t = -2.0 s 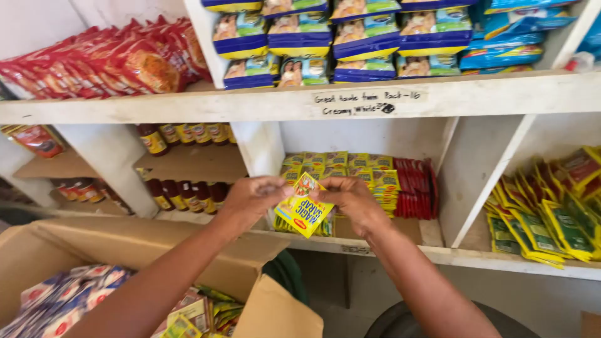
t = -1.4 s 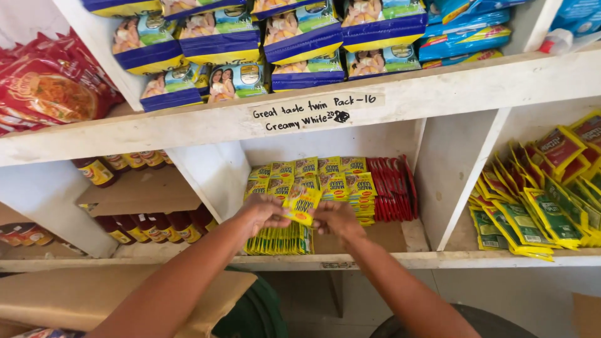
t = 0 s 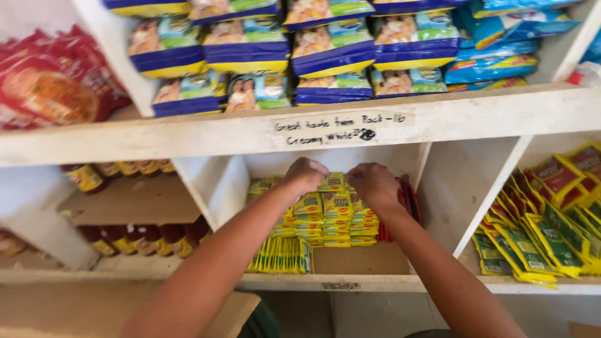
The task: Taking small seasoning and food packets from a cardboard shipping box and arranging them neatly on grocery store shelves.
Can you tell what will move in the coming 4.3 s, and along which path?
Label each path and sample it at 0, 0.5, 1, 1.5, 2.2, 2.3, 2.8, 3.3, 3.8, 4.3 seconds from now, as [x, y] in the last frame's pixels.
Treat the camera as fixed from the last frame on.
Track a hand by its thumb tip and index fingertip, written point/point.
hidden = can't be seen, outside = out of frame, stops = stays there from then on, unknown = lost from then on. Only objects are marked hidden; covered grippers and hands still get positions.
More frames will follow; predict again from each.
yellow Magic Sarap sachet: hidden outside outside outside outside outside outside outside [258, 214] [360, 182]
left hand: [317, 178]/[326, 172] [166, 290]/[188, 274] outside outside outside outside outside outside [241, 222]/[244, 222] [333, 196]/[332, 190]
right hand: [347, 179]/[351, 176] outside/[177, 327] outside outside outside outside outside [95, 322]/[100, 328] [282, 216]/[281, 214] [370, 181]/[372, 181]

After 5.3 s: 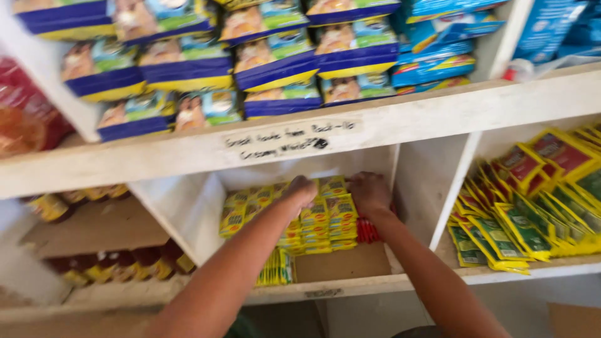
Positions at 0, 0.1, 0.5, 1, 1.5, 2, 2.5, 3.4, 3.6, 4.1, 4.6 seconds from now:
left hand: [311, 185]/[312, 187] [302, 187]/[305, 190] [200, 260]/[216, 249] outside outside outside outside outside outside outside outside
right hand: [351, 184]/[352, 179] [348, 190]/[349, 184] [210, 318]/[212, 297] outside outside outside outside outside outside outside outside

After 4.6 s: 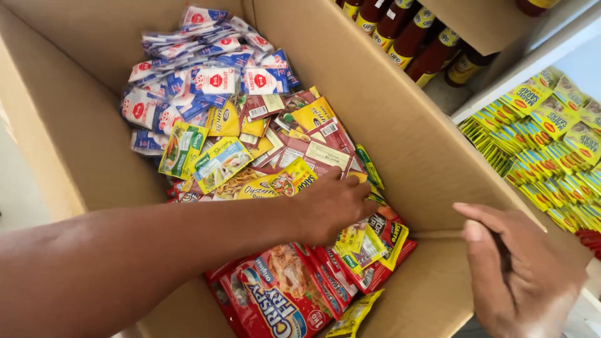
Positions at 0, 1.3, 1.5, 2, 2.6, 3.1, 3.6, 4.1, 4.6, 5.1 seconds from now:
yellow Magic Sarap sachet: [351, 235] outside outside outside outside hidden hidden hidden hidden hidden
yellow Magic Sarap sachet: [355, 315] [355, 315] [355, 315] [355, 315] [355, 315] [355, 315] [355, 315] [355, 315] [364, 316] [381, 231]
left hand: [338, 227]/[376, 209] outside outside [600, 120]/[591, 115] outside/[583, 97] outside [445, 219]/[429, 211] [361, 231]/[363, 220] [357, 209]/[366, 190] [431, 200]/[391, 174]
right hand: [473, 224]/[466, 207] outside outside outside [572, 128]/[579, 138] outside [447, 326]/[454, 295] [426, 289]/[413, 278] [381, 310]/[378, 296] [401, 239]/[396, 217]

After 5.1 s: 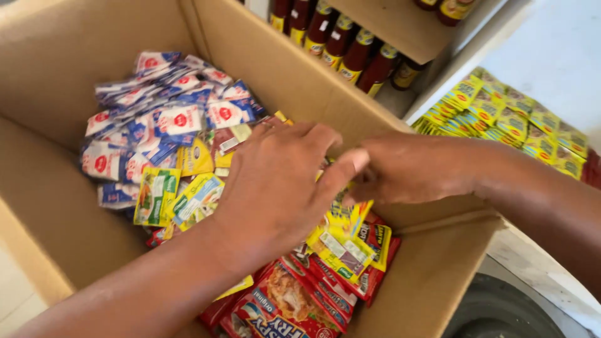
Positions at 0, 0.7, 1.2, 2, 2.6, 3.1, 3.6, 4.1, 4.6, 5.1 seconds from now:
yellow Magic Sarap sachet: [346, 212] [381, 133] [542, 156] outside [534, 113] [514, 115] [531, 112] hidden hidden hidden
yellow Magic Sarap sachet: [274, 202] [274, 202] [274, 202] [274, 202] [274, 202] [274, 202] [274, 202] [274, 202] [274, 202] [280, 213]
left hand: [357, 166]/[327, 153] [367, 169]/[359, 152] [523, 171]/[497, 163] outside/[585, 116] [529, 77]/[497, 88] [521, 75]/[488, 86] [548, 68]/[501, 74] outside/[582, 108] [451, 186]/[411, 181] [277, 235]/[265, 197]
right hand: [353, 208]/[349, 194] [416, 158]/[404, 154] [573, 193]/[540, 175] outside [545, 122]/[543, 134] [524, 126]/[526, 128] [556, 118]/[554, 123] outside [463, 230]/[460, 203] [379, 250]/[374, 222]

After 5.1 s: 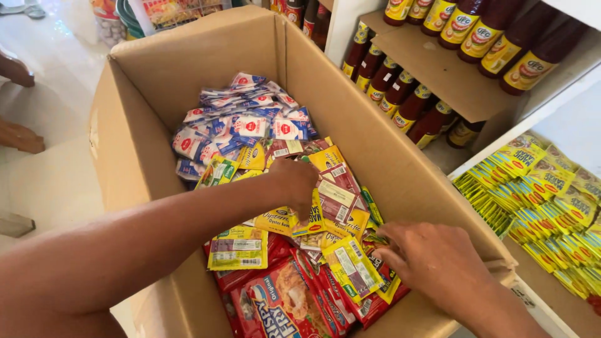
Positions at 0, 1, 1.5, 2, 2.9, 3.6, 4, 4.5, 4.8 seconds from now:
yellow Magic Sarap sachet: [308, 215] [483, 195] outside outside outside hidden hidden hidden hidden
left hand: [301, 227]/[299, 196] [460, 211]/[460, 180] outside [544, 172]/[540, 169] [561, 194]/[571, 176] outside [470, 202]/[466, 192] [387, 219]/[384, 216] [363, 304]/[421, 275]
right hand: [380, 254]/[383, 233] [501, 186]/[485, 195] outside outside outside outside [570, 288]/[567, 254] [499, 239]/[515, 201] [495, 235]/[508, 201]

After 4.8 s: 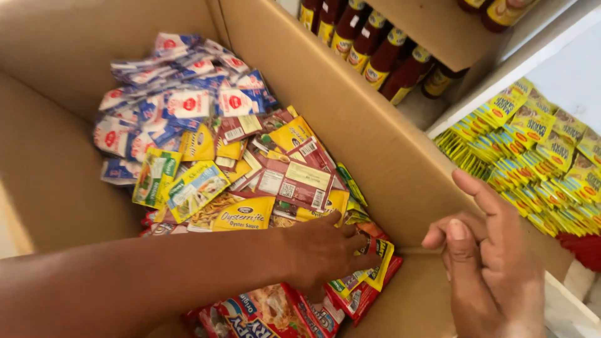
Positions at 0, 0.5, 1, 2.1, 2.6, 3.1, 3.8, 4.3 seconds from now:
yellow Knorr gabi mix packet: hidden hidden hidden [218, 216] [503, 257] [431, 264] [273, 268] [273, 268]
green and yellow Knorr sinigang packet: [351, 186] [351, 186] [351, 186] [351, 186] hidden hidden [357, 208] hidden
left hand: [318, 306]/[378, 264] [347, 243]/[361, 231] [339, 261]/[355, 253] [197, 232]/[204, 212] [432, 238]/[427, 222] [412, 212]/[392, 198] [343, 232]/[357, 209] [373, 249]/[359, 223]
right hand: [452, 225]/[465, 181] [464, 223]/[465, 190] [448, 238]/[446, 203] [400, 266]/[407, 237] [465, 252]/[449, 231] outside [498, 260]/[487, 233] [432, 234]/[421, 215]

